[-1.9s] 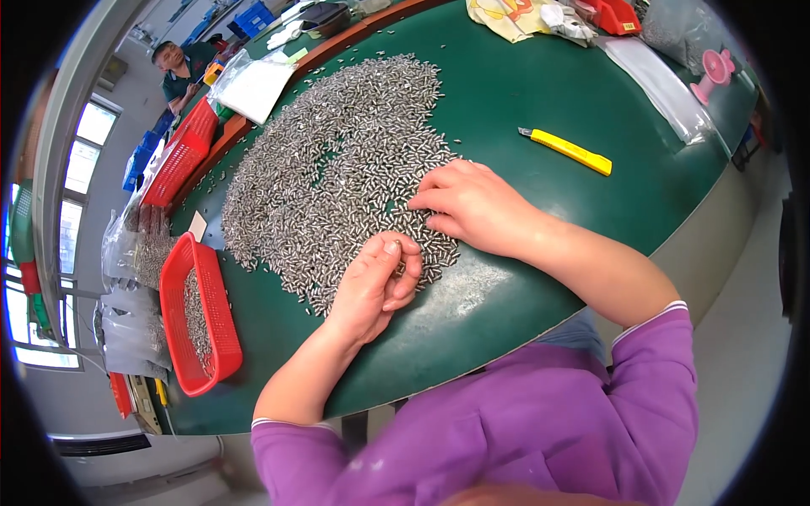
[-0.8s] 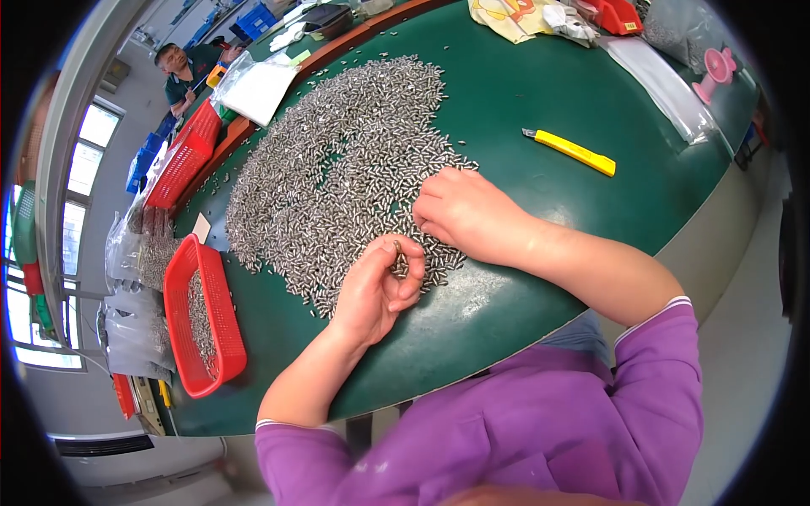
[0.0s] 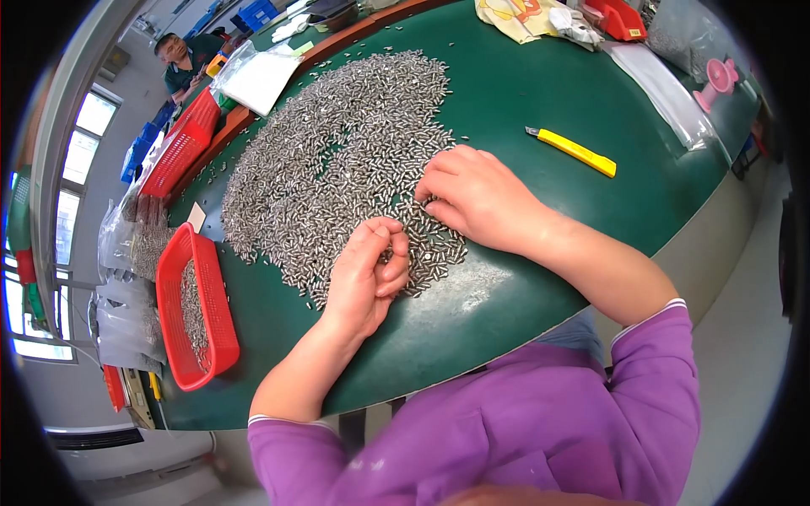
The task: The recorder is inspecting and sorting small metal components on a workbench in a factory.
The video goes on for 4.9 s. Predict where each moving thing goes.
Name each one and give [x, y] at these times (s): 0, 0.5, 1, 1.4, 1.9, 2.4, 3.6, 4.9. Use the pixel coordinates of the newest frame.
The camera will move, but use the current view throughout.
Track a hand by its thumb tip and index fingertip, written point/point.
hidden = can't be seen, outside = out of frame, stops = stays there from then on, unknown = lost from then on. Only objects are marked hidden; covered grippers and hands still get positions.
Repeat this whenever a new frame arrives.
handful of small metal pins: [386, 253] [385, 258] [387, 261] [397, 265] [403, 266] hidden [401, 257] [400, 261]
left hand: [381, 224]/[394, 226] [384, 235]/[393, 227] [389, 234]/[398, 228] [399, 236]/[408, 233] [403, 235]/[417, 238] [402, 236]/[417, 225] [396, 234]/[414, 231] [398, 236]/[409, 235]
right hand: [436, 207]/[430, 195] [464, 224]/[451, 200] [432, 205]/[421, 193] [429, 217]/[403, 192] [430, 223]/[408, 207] [416, 234]/[410, 225] [424, 215]/[417, 209] [426, 225]/[411, 211]

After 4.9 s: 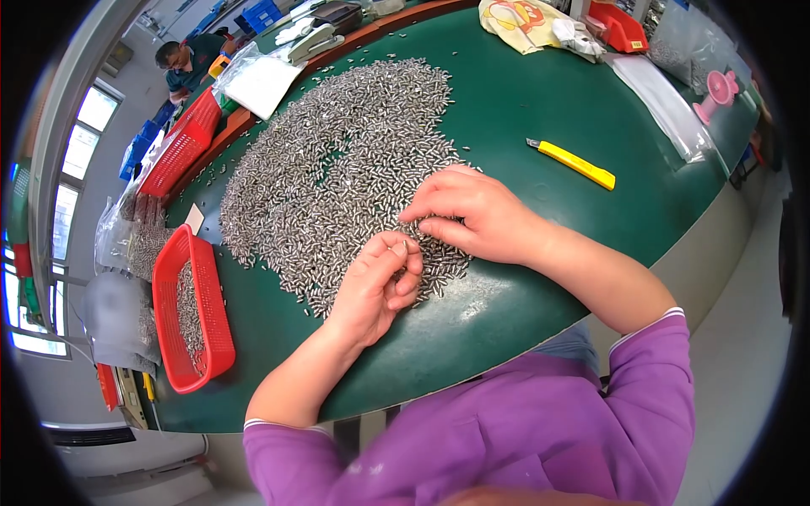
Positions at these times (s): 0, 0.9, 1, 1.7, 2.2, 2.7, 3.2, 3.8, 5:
right hand: [427, 234]/[412, 220] [444, 227]/[437, 219] [443, 224]/[437, 217] [432, 228]/[428, 219] [443, 227]/[433, 213] [439, 231]/[432, 220] [428, 227]/[423, 218] [439, 226]/[428, 215] [424, 232]/[420, 225]

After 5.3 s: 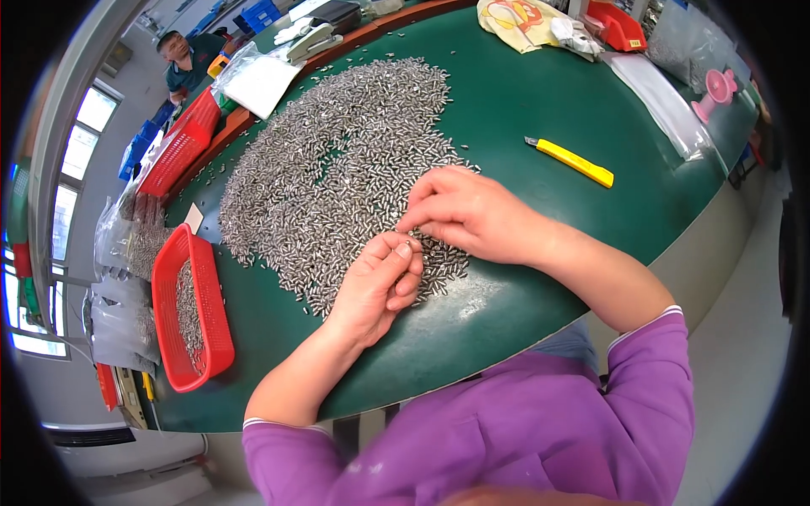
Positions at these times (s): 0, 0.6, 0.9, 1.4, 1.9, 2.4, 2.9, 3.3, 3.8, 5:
handful of small metal pins: hidden [402, 273] [401, 270] [399, 264] stops
left hand: [404, 242]/[414, 243] [402, 245]/[416, 238] [400, 243]/[412, 240] [393, 241]/[412, 239] [396, 240]/[414, 240] [399, 243]/[413, 237] [388, 235]/[408, 241] [383, 236]/[400, 241] [393, 242]/[402, 243] [392, 240]/[407, 239]
right hand: [429, 229]/[415, 225] [427, 239]/[422, 229] [437, 228]/[427, 212] [444, 222]/[440, 213] [436, 231]/[430, 215] [429, 229]/[426, 220] [447, 222]/[440, 211] [438, 225]/[438, 216] [442, 226]/[440, 218] [441, 234]/[437, 227]

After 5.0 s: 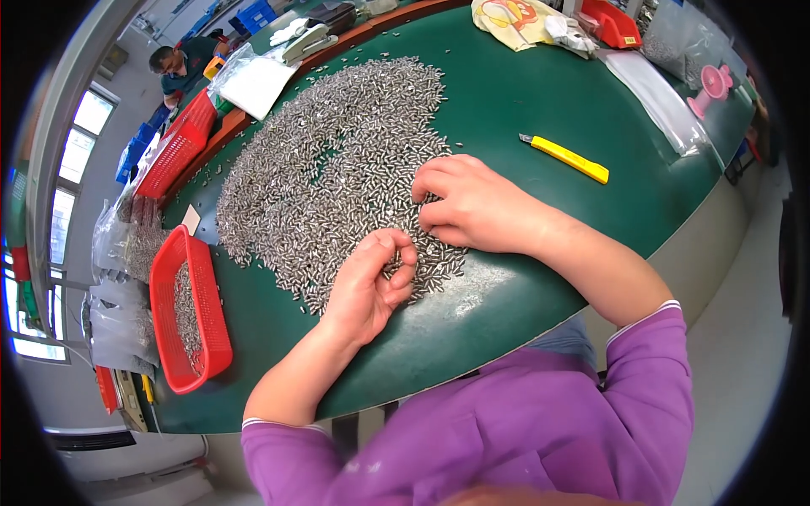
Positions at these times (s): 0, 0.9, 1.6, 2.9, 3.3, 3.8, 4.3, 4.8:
yellow utility knife: [566, 157] [566, 157] [566, 157] [570, 201] [504, 337] [490, 340] [490, 342] [604, 166]
handful of small metal pins: [392, 262] [399, 263] [363, 251] hidden hidden hidden hidden hidden
left hand: [388, 238]/[403, 237] [395, 238]/[405, 238] [353, 221]/[367, 224] [442, 324]/[438, 317] [442, 327]/[440, 321] [438, 327]/[437, 328] [438, 326]/[436, 326] [392, 321]/[387, 314]
right hand: [437, 231]/[433, 224] [420, 239]/[410, 232] [432, 190]/[421, 181] [581, 224]/[577, 210] [525, 366]/[513, 329] [511, 375]/[496, 338] [517, 367]/[493, 337] [595, 187]/[589, 163]

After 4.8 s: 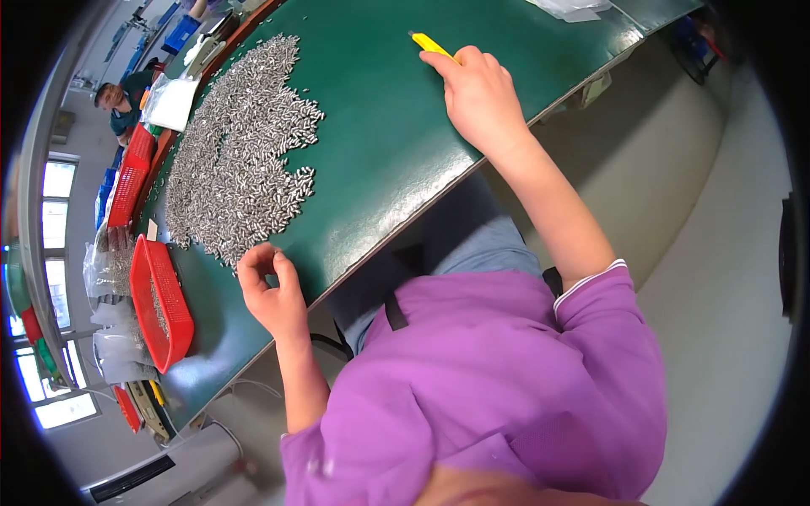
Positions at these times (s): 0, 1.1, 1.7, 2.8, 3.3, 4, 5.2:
yellow utility knife: [439, 53] [458, 66] [446, 67] [438, 54] stops
left hand: [281, 251]/[273, 245] [298, 242]/[290, 243] [292, 241]/[284, 235] [233, 190]/[233, 182] [223, 187]/[232, 179] stops
right hand: [450, 79]/[433, 59] [456, 86]/[456, 61] [432, 86]/[418, 58] [240, 147]/[236, 149] [225, 183]/[205, 186] [240, 151]/[239, 143] [237, 170]/[216, 171]

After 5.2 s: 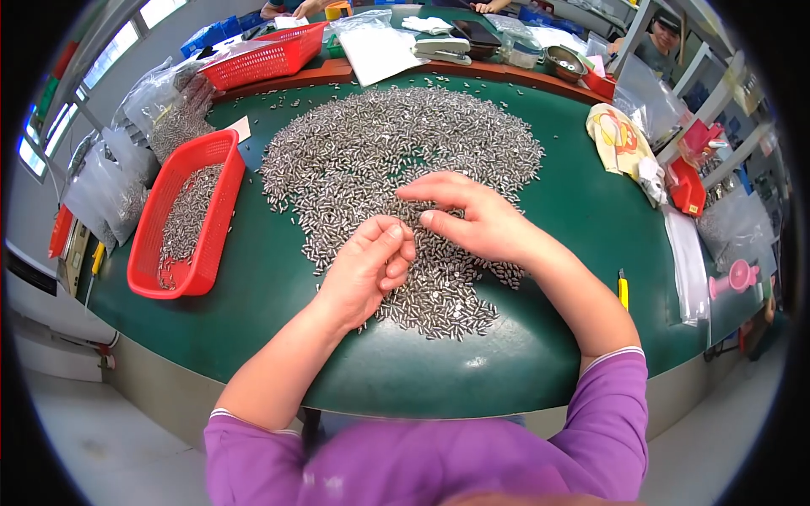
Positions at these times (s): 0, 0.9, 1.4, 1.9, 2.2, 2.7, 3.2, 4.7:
right hand: [425, 222]/[402, 194] [417, 235]/[399, 223] [420, 227]/[411, 215] [427, 219]/[414, 199] [439, 226]/[438, 216] [412, 229]/[406, 220] [435, 223]/[437, 217] [444, 229]/[442, 218]

